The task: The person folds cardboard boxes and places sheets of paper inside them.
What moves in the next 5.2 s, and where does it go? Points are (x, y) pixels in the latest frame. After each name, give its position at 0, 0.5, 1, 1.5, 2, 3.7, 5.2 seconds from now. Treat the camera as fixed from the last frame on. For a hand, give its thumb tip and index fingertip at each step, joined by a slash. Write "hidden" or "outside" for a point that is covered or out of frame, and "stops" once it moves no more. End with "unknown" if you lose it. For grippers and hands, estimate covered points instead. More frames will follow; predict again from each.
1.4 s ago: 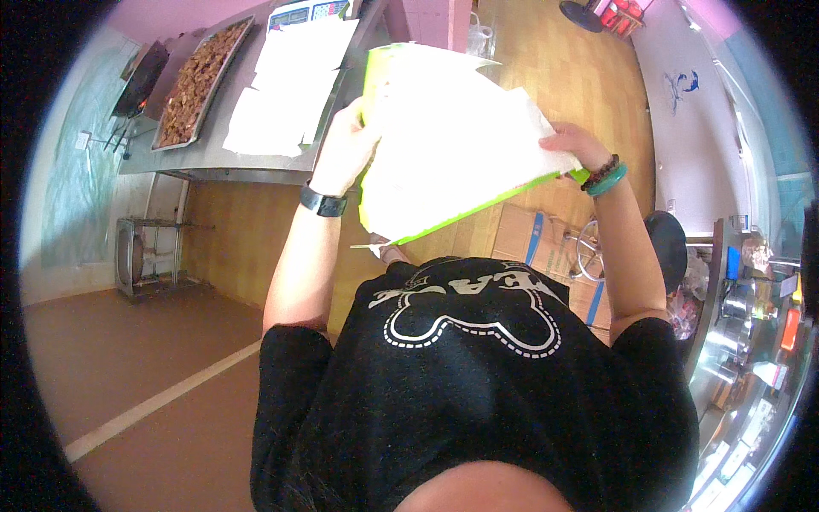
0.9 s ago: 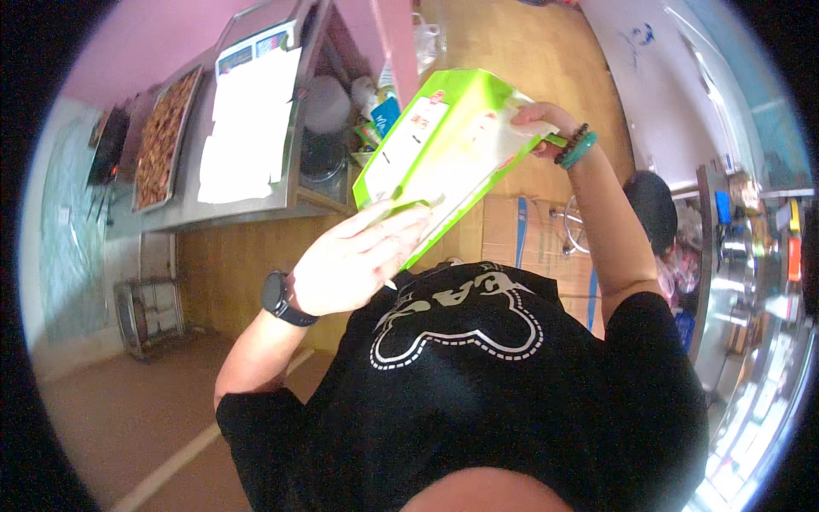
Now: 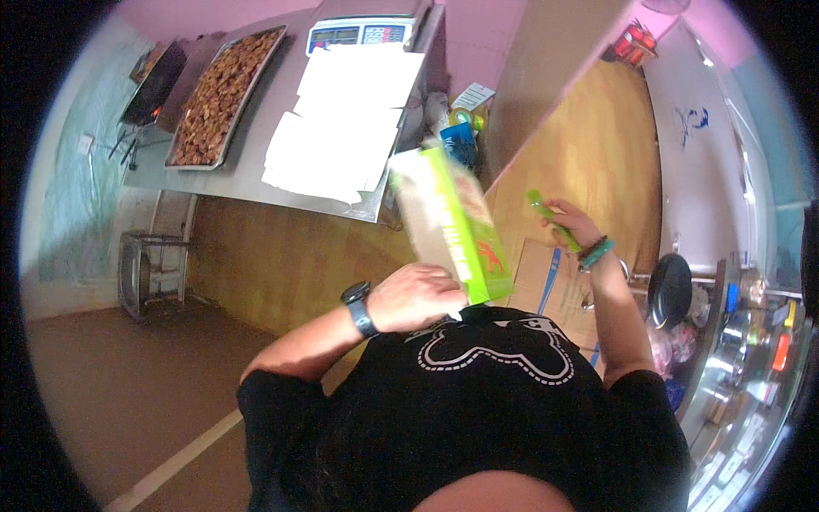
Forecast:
green and white cardboard box: (450, 224) (356, 271) (350, 256) (384, 255) (439, 292) (498, 299) (476, 304)
small green cardboard strip: (552, 219) (375, 116) (365, 126) stops
left hand: (450, 304)/(450, 302) (319, 294)/(314, 279) (314, 265)/(311, 253) (369, 258)/(356, 233) (427, 299)/(424, 265) (495, 264)/(491, 268) (484, 272)/(482, 265)
right hand: (556, 213)/(546, 205) (371, 118)/(365, 120) (362, 195)/(343, 171) (417, 273)/(399, 224) (420, 265)/(385, 239) (508, 270)/(515, 260) (521, 288)/(525, 270)

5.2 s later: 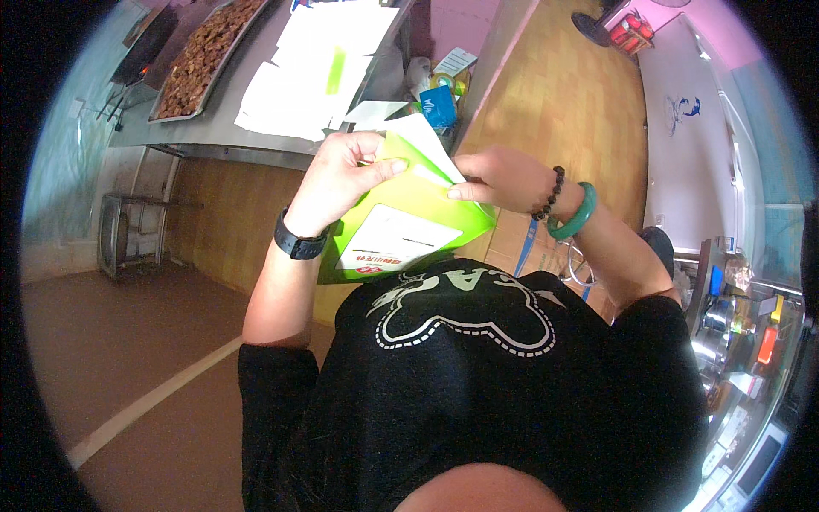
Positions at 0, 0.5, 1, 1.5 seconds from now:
green and white cardboard box: (403, 207) (417, 181) (462, 162) (372, 77)
left hand: (405, 167)/(407, 165) (328, 180)/(331, 168) (474, 274)/(482, 248) (389, 191)/(423, 159)
right hand: (453, 194)/(462, 182) (552, 100)/(527, 97) (530, 150)/(503, 150) (432, 98)/(427, 96)

